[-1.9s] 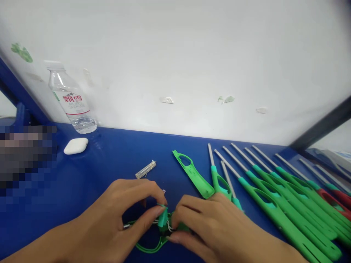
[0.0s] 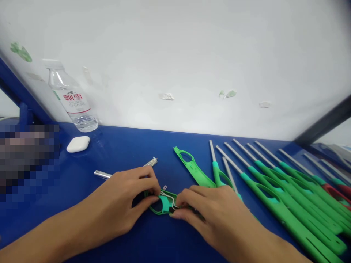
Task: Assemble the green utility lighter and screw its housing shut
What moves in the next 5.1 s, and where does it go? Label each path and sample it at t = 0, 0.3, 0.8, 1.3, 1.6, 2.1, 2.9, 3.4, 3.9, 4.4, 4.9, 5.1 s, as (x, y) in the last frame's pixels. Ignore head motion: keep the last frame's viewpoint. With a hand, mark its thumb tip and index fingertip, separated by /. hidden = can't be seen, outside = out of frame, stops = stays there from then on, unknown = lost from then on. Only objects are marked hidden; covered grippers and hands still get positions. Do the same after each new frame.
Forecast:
open green lighter body with metal nozzle: (167, 205) (168, 204) (167, 204) (167, 203) (167, 206) (167, 208) (167, 208) (167, 208) (167, 209) (169, 213) stops
teal lighter trigger: (165, 203) (165, 203) (164, 200) (164, 200) (163, 205) (163, 206) (162, 207) (162, 207) (162, 208) (163, 212) stops
left hand: (153, 191)/(158, 202) (152, 185)/(158, 198) (153, 185)/(158, 194) (159, 200)/(163, 198) (157, 207)/(157, 207) (158, 207)/(156, 210) (156, 208)/(153, 213) (157, 207)/(154, 213) (155, 209)/(152, 216) (157, 212)/(157, 216) stops
right hand: (173, 209)/(177, 210) (174, 210)/(178, 210) (173, 208)/(177, 210) (170, 208)/(180, 210) (174, 212)/(182, 216) (178, 211)/(181, 219) (183, 213)/(181, 220) (182, 214)/(181, 221) (180, 202)/(177, 201) (189, 203)/(178, 207) (186, 199)/(182, 208) (184, 198)/(181, 207)

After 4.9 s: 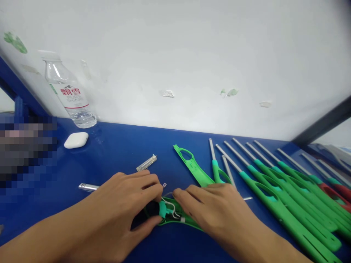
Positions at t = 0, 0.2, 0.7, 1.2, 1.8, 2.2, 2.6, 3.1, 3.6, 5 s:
small purple screwdriver: hidden hidden hidden hidden (196, 231) (199, 235) (199, 231) (197, 231) (196, 231) (199, 252)
left hand: (156, 210)/(156, 214) (156, 210)/(156, 214) (158, 209)/(156, 214) (159, 209)/(155, 213) (149, 196)/(150, 210) (149, 196)/(150, 210) (151, 196)/(150, 209) (150, 194)/(153, 207) (150, 193)/(154, 208) (157, 217)/(156, 213)
right hand: (186, 196)/(181, 205) (183, 195)/(180, 204) (177, 221)/(187, 228) (176, 217)/(181, 221) (178, 218)/(182, 225) (177, 216)/(178, 222) (175, 216)/(179, 221) (175, 212)/(183, 224) (181, 213)/(182, 224) (180, 226)/(188, 236)

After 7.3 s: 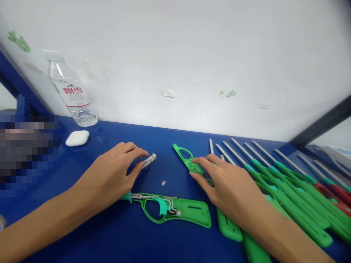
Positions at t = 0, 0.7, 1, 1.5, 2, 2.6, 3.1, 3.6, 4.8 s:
clear lighter fuel tank: (147, 162) (146, 160) (145, 161) (146, 160) (176, 183) (187, 179) (184, 186) (190, 186) (185, 200)
small purple screwdriver: (208, 179) (209, 176) (204, 174) (197, 182) (199, 191) stops
left hand: (145, 160)/(148, 158) (145, 162)/(147, 157) (143, 161)/(143, 163) (140, 161)/(138, 163) (167, 185)/(169, 186) (151, 167)/(147, 167) (149, 167)/(147, 172) (154, 179)/(169, 185) (161, 183)/(163, 194)
right hand: (195, 173)/(192, 163) (199, 169)/(196, 164) (196, 169)/(194, 169) (187, 182)/(185, 176) (174, 189)/(169, 175) (184, 170)/(186, 186) (178, 190)/(184, 191) (180, 187)/(183, 187) (175, 196)/(178, 205)

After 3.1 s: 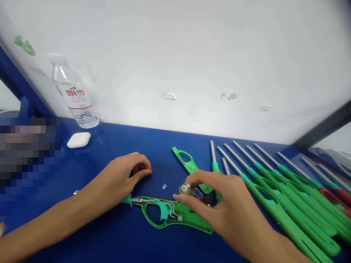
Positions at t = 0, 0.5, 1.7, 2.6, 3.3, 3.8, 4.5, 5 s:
clear lighter fuel tank: (186, 190) (191, 190) (187, 205) (181, 213) (183, 206) (187, 193) (186, 202) (184, 212)
small white valve lever: (164, 187) (164, 187) (169, 193) (167, 198) (169, 193) (179, 195) (179, 207) (177, 220)
left hand: (150, 170)/(148, 175) (155, 182)/(170, 189) (162, 187)/(164, 198) (155, 187)/(160, 204) (161, 186)/(166, 194) (161, 200)/(173, 210) (164, 194)/(172, 204) (162, 189)/(169, 196)
right hand: (179, 194)/(185, 196) (182, 191)/(184, 191) (176, 201)/(180, 210) (174, 203)/(183, 228) (176, 196)/(178, 213) (183, 194)/(177, 195) (184, 199)/(175, 204) (180, 210)/(176, 214)

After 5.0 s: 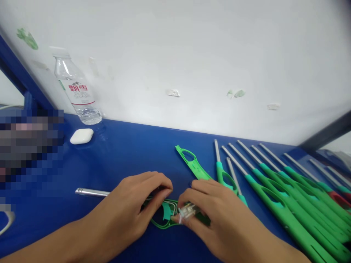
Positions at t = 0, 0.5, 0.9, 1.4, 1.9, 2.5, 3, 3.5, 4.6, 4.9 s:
clear lighter fuel tank: (188, 212) (188, 219) (187, 221) (188, 222) (190, 216) (192, 207) (191, 204) (186, 192) stops
small white valve lever: (180, 219) (181, 228) (180, 230) (180, 232) (182, 225) (186, 215) (184, 211) (181, 194) (182, 196) (180, 197)
left hand: (166, 188)/(173, 195) (164, 190)/(174, 197) (165, 193)/(171, 196) (165, 190)/(161, 199) (157, 194)/(158, 206) (159, 200)/(157, 207) (169, 192)/(179, 198) stops
right hand: (184, 209)/(180, 214) (188, 213)/(175, 215) (186, 212)/(174, 215) (188, 214)/(173, 215) (180, 214)/(179, 217) (196, 198)/(178, 198) (185, 202)/(178, 200) (189, 192)/(189, 209) (189, 192)/(190, 212) (188, 194)/(187, 212)

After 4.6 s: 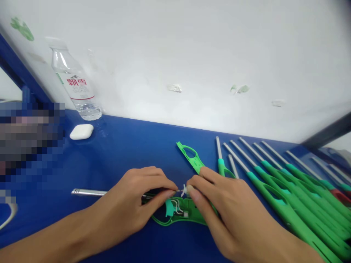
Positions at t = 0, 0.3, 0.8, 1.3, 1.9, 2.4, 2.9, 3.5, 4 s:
right hand: (191, 188)/(192, 208) (190, 190)/(188, 207) (191, 193)/(185, 203) (197, 196)/(185, 202) (190, 197)/(180, 197) (191, 194)/(181, 195) (192, 196)/(180, 196) (188, 201)/(179, 197) (184, 196)/(181, 187)

